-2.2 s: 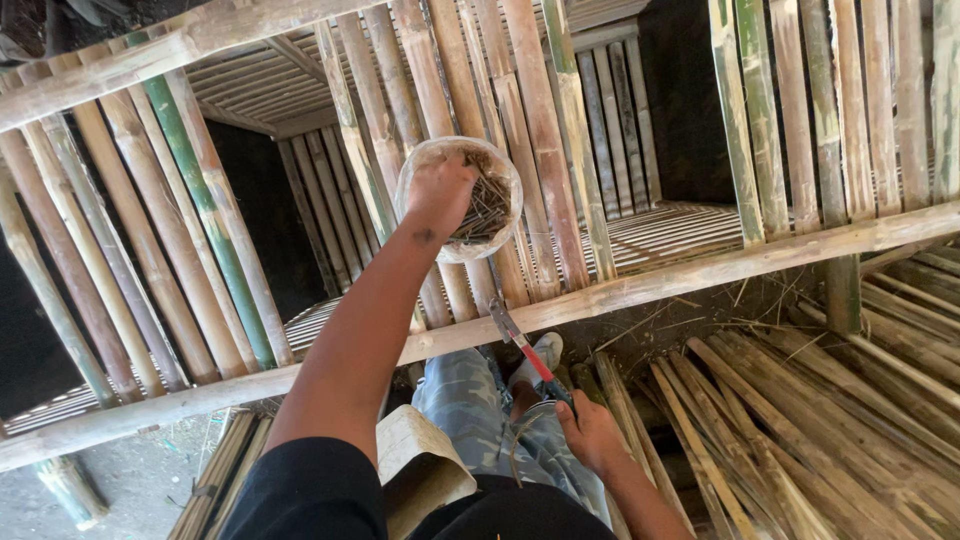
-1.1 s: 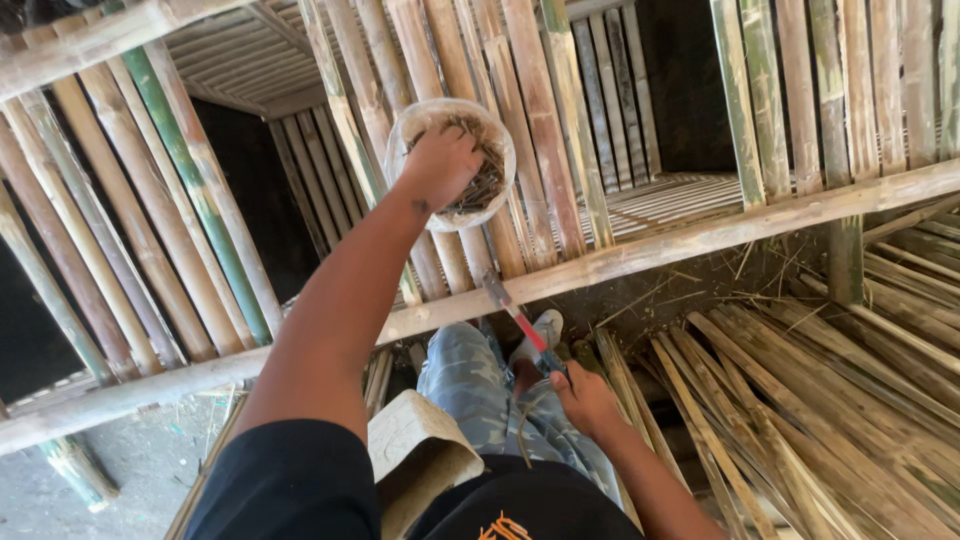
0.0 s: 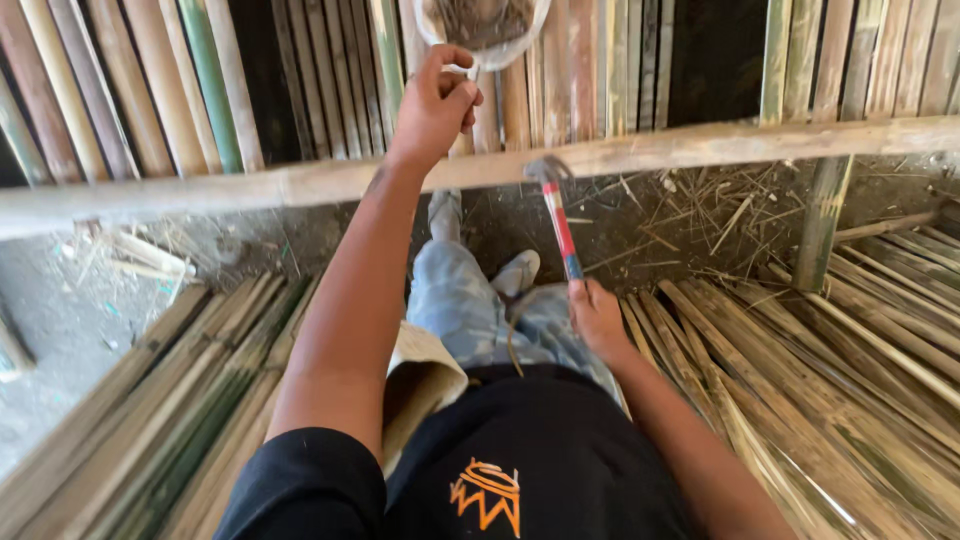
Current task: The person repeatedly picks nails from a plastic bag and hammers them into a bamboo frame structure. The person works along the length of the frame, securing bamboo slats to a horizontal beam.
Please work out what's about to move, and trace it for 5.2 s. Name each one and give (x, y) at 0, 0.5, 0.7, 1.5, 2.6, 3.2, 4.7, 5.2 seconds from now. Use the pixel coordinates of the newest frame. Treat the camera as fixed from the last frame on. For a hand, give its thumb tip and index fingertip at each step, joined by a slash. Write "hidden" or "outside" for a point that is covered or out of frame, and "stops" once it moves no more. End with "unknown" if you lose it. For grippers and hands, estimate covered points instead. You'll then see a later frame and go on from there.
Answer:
claw hammer with red and blue handle: (561, 228) (563, 220) (557, 219) (602, 237) (548, 209) (641, 299) (563, 201) (574, 214)
small metal nail: (473, 73) (496, 153) (500, 153) (503, 166) hidden hidden hidden hidden
left hand: (466, 89)/(467, 69) (495, 148)/(495, 139) (499, 153)/(500, 145) (504, 163)/(505, 157) (481, 179)/(474, 144) (483, 181)/(470, 146) (483, 186)/(473, 154) (504, 178)/(486, 158)
right hand: (575, 283)/(574, 305) (573, 276)/(571, 287) (571, 274)/(569, 287) (594, 298)/(584, 296) (558, 262)/(564, 261) (593, 323)/(582, 312) (575, 253)/(581, 251) (585, 262)/(587, 265)

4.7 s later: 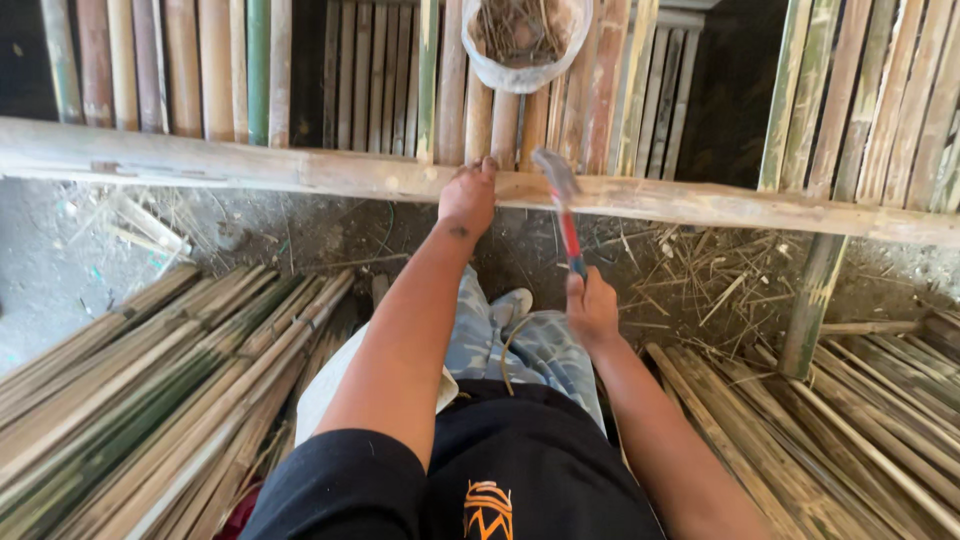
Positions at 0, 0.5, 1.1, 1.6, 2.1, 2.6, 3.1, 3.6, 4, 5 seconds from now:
claw hammer with red and blue handle: (567, 225) (575, 240) (582, 200) (528, 130) (322, 105) (278, 118) (251, 116) (213, 125) (240, 132) (290, 255)
round plastic container of nails: (525, 30) (525, 30) (533, 41) (353, 59) outside outside stops
left hand: (492, 200)/(488, 168) (514, 194)/(500, 173) (544, 94)/(548, 84) (386, 95)/(392, 99) (132, 56)/(144, 50) (20, 61)/(29, 36) (83, 39)/(108, 54) (174, 52)/(164, 43) (127, 28)/(126, 22) (292, 170)/(299, 166)
right hand: (571, 276)/(577, 277) (579, 287)/(581, 294) (575, 254)/(568, 276) (542, 186)/(542, 205) (342, 153)/(364, 177) (293, 162)/(310, 194) (258, 167)/(264, 195) (189, 177)/(192, 205) (224, 181)/(231, 211) (236, 290)/(229, 312)

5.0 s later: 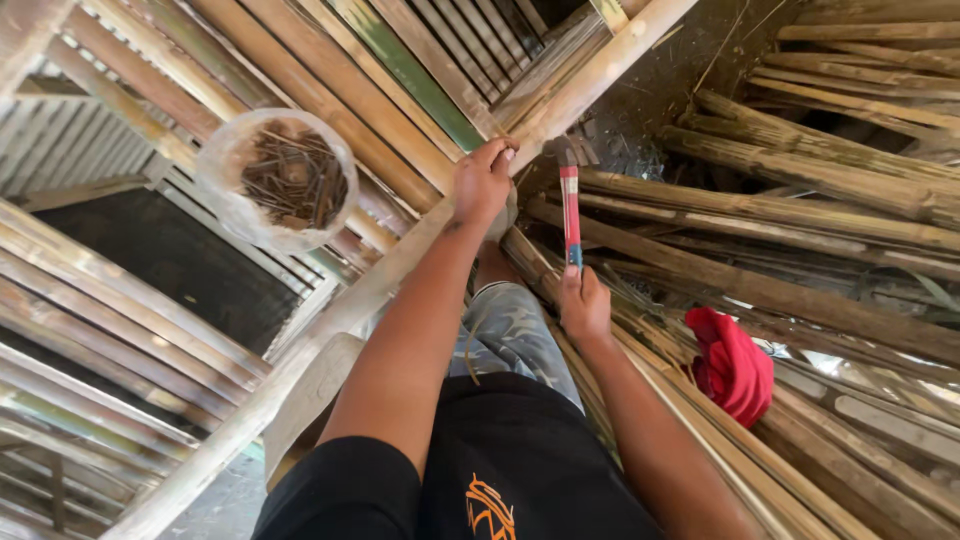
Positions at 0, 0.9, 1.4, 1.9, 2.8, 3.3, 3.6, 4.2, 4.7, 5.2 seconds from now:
claw hammer with red and blue handle: (570, 210) (568, 197) (594, 194) (552, 234) (562, 208) (546, 204) (575, 236) (621, 192) (676, 234) (638, 257)
left hand: (509, 148)/(510, 139) (512, 161)/(515, 149) (507, 149)/(509, 135) (371, 335)/(317, 299) (341, 317)/(329, 315) (336, 315)/(323, 315) (342, 320)/(328, 320) (339, 321)/(322, 319) (342, 322)/(329, 321) (347, 327)/(331, 321)
right hand: (570, 267)/(571, 289) (583, 254)/(591, 267) (598, 261)/(587, 267) (561, 297)/(555, 310) (557, 272)/(563, 279) (549, 263)/(552, 271) (576, 302)/(570, 298) (607, 264)/(585, 267) (609, 318)/(590, 294) (594, 313)/(584, 303)

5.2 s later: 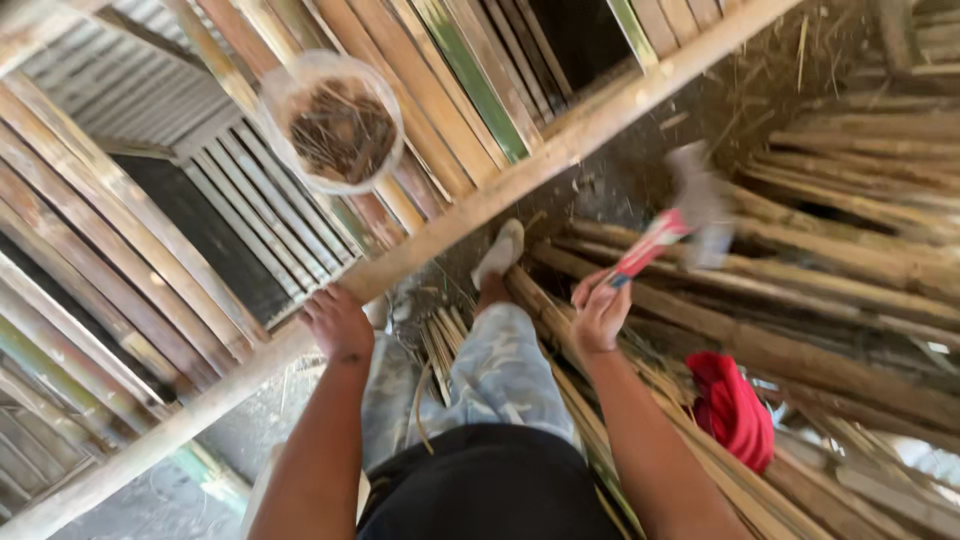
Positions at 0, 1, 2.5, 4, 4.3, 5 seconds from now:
claw hammer with red and blue handle: (657, 240) (474, 256) (472, 259) (470, 256) (469, 247) (462, 285)
left hand: (344, 292)/(328, 282) (331, 102)/(330, 87) (311, 97)/(320, 91) (321, 108)/(322, 116) (320, 104)/(324, 88) (382, 250)/(382, 241)
right hand: (607, 291)/(596, 286) (498, 298)/(503, 314) (499, 295)/(505, 305) (498, 288)/(505, 299) (501, 286)/(509, 295) (493, 348)/(496, 337)

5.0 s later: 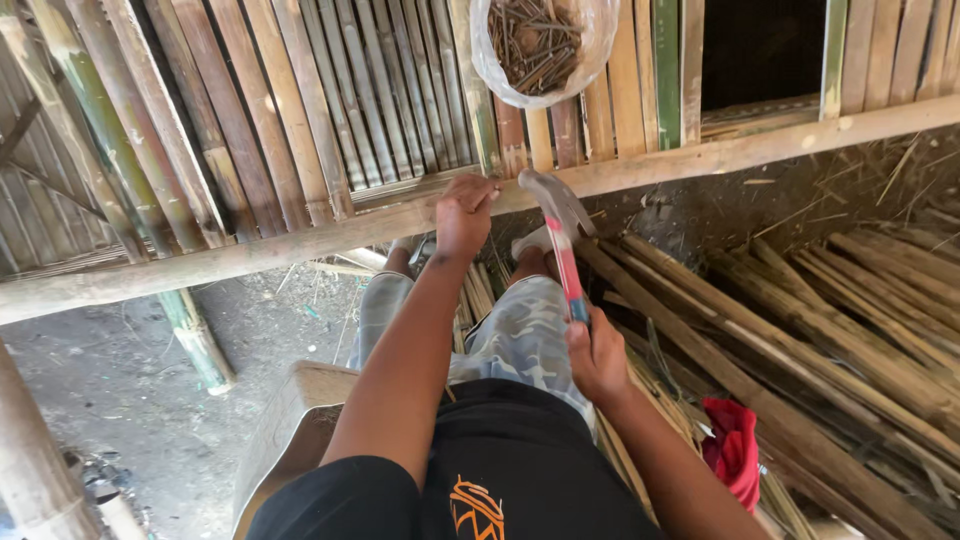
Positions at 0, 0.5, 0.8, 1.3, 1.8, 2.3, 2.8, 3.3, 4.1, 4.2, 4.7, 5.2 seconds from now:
claw hammer with red and blue handle: (566, 255) (601, 268) (551, 239) (589, 273) (685, 453) (579, 277) (533, 251) (530, 244) (549, 255) (563, 254) (571, 249) (561, 245)
left hand: (491, 189)/(496, 180) (495, 187)/(498, 180) (496, 189)/(498, 179) (446, 201)/(438, 169) (447, 200)/(441, 175) (449, 206)/(442, 182) (453, 205)/(441, 176) (450, 195)/(440, 176) (450, 210)/(445, 179) (453, 213)/(446, 185) (505, 184)/(457, 172) (528, 51)/(528, 43)
right hand: (577, 327)/(574, 318) (594, 336)/(579, 337) (566, 302)/(567, 304) (591, 339)/(578, 338) (638, 435)/(597, 397) (571, 327)/(563, 314) (553, 296)/(561, 301) (555, 298)/(560, 306) (559, 304)/(563, 301) (572, 301)/(575, 306) (585, 304)/(583, 316) (583, 300)/(574, 307)

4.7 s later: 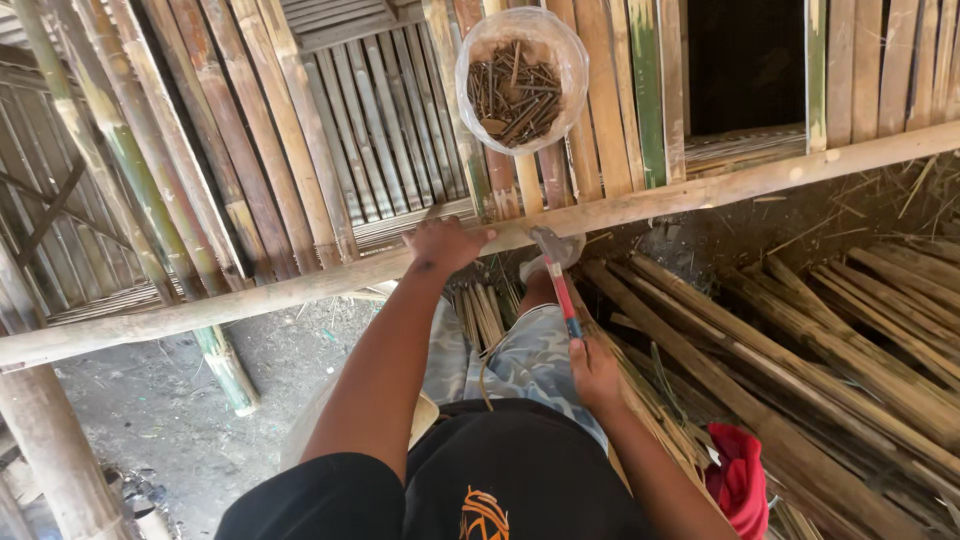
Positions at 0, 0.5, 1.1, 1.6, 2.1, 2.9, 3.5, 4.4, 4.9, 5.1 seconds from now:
claw hammer with red and blue handle: (561, 289) (552, 286) (546, 283) (545, 284) (541, 284) (540, 286) (539, 284) (637, 279) (640, 279) (629, 274)
small metal nail: hidden hidden hidden hidden hidden hidden hidden hidden (538, 205) (564, 214)
left hand: (495, 233)/(452, 220) (504, 122)/(504, 115) (507, 84)/(523, 72) (510, 90)/(522, 86) (496, 84)/(503, 79) (497, 78)/(511, 65) (498, 83)/(508, 68) (502, 109)/(501, 89) (539, 205)/(541, 197) (566, 213)/(568, 204)
right hand: (575, 342)/(575, 354) (574, 338)/(566, 344) (568, 327)/(570, 326) (567, 325)/(569, 321) (565, 325)/(568, 319) (565, 326)/(568, 320) (562, 322)/(567, 320) (630, 327)/(615, 344) (633, 321)/(621, 331) (630, 317)/(618, 324)

